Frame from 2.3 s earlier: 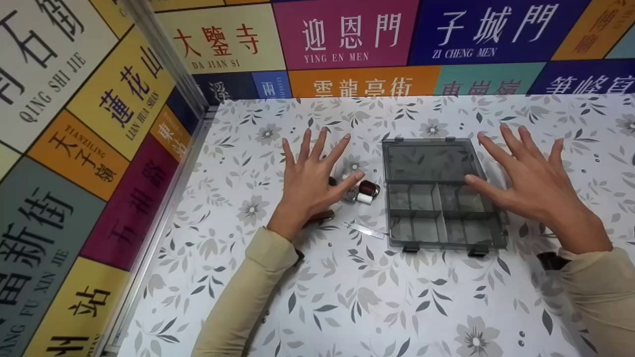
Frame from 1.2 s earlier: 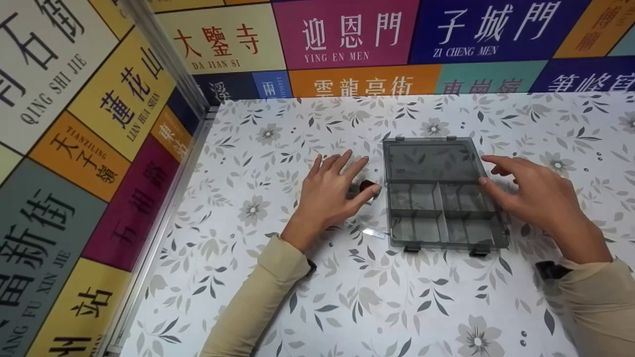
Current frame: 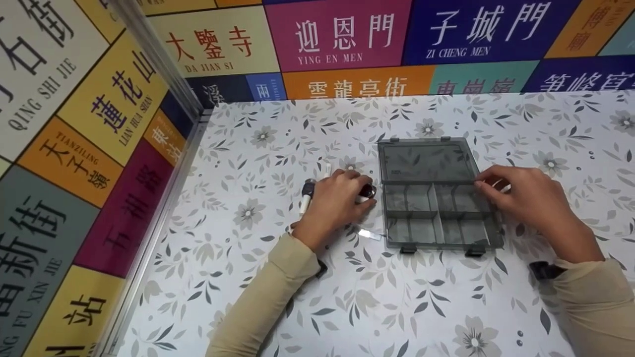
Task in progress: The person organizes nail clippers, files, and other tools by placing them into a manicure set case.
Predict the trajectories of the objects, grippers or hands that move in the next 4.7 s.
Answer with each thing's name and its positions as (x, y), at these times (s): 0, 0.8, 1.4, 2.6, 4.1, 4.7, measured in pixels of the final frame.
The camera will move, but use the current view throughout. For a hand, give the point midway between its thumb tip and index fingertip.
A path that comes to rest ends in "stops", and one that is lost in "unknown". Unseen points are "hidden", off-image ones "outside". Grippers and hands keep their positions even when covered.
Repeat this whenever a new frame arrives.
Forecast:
dark red nail polish bottle: (365, 190) (368, 189) (370, 186) (401, 185) (415, 194) (410, 197)
left hand: (377, 188) (374, 189) (374, 181) (408, 179) (426, 181) (413, 181)

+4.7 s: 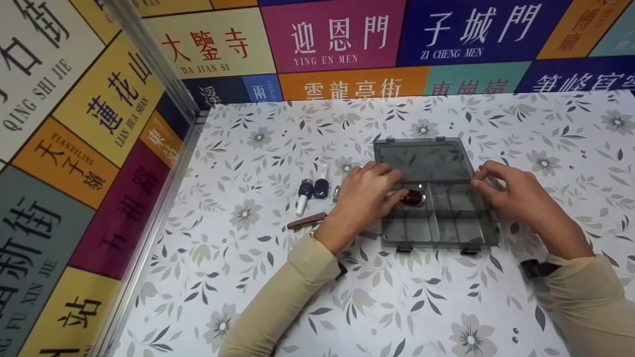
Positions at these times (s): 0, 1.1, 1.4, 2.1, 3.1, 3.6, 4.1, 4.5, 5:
silver glitter nail polish bottle: (338, 194) (348, 197) (350, 198) (347, 196) (354, 190) (366, 188) (379, 188) (393, 190) (404, 197)
left hand: (409, 181) (365, 186) (363, 191) (348, 189) (358, 185) (368, 183) (380, 183) (393, 184) (403, 190)

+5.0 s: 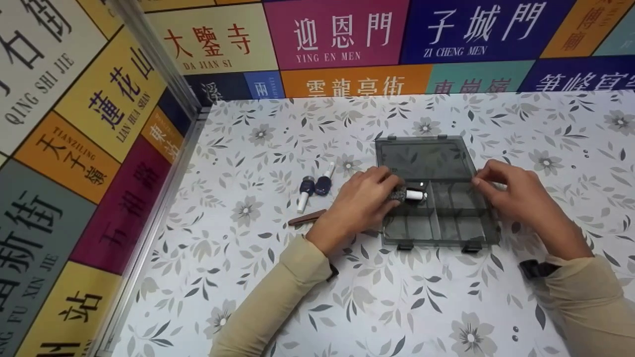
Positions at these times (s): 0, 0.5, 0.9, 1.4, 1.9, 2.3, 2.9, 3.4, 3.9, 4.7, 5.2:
navy nail polish bottle: (324, 180) (324, 180) (324, 180) (324, 180) (324, 180) (324, 180) (326, 182) (334, 181) (342, 179) (372, 178) (394, 178)
left hand: (405, 188) (404, 190) (403, 191) (383, 188) (359, 176) (341, 174) (337, 177) (340, 178) (349, 177) (374, 180) (394, 179)

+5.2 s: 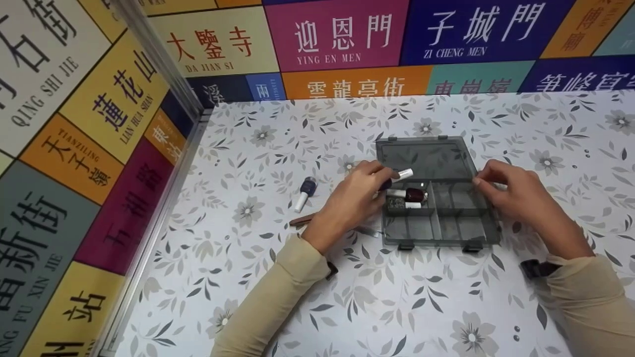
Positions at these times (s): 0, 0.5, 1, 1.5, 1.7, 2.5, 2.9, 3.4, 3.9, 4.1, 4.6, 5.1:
navy nail polish bottle: (394, 178) (406, 180) (426, 181) (442, 184) (447, 188) (462, 197) (457, 203) stops
left hand: (394, 180) (407, 181) (427, 181) (441, 184) (445, 186) (462, 193) (465, 198) (454, 198) (441, 194) (438, 195) (425, 193) (407, 190)

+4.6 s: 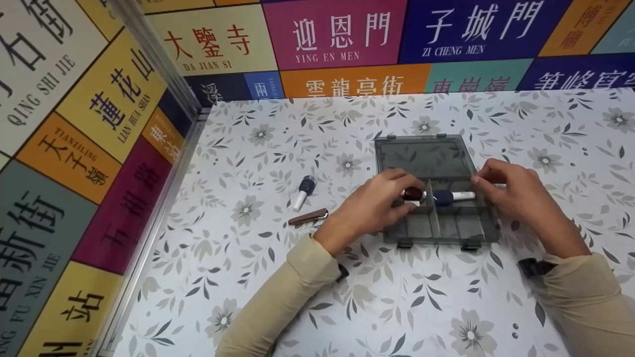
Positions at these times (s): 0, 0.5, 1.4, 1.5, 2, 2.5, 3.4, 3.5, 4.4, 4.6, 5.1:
navy nail polish bottle: (305, 191) (305, 191) (305, 191) (305, 191) (308, 188) (311, 185) (309, 186) (310, 186) (320, 189) (327, 189) (347, 193)
left hand: (424, 192) (406, 188) (373, 180) (368, 178) (337, 177) (325, 179) (320, 179) (321, 178) (335, 180) (344, 180) (364, 183)

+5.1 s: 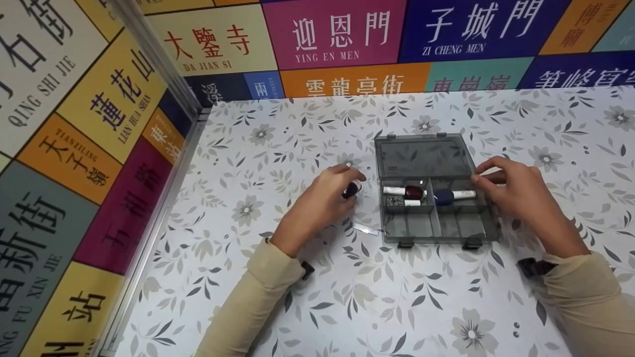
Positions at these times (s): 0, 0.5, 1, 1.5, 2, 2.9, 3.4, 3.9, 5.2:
navy nail polish bottle: (347, 192) (375, 194) (408, 196) (424, 195) (433, 196) (455, 196) (467, 200) (465, 203) (457, 203)
left hand: (365, 183) (391, 186) (423, 188) (443, 188) (453, 188) (474, 189) (483, 194) (479, 196) (428, 199)

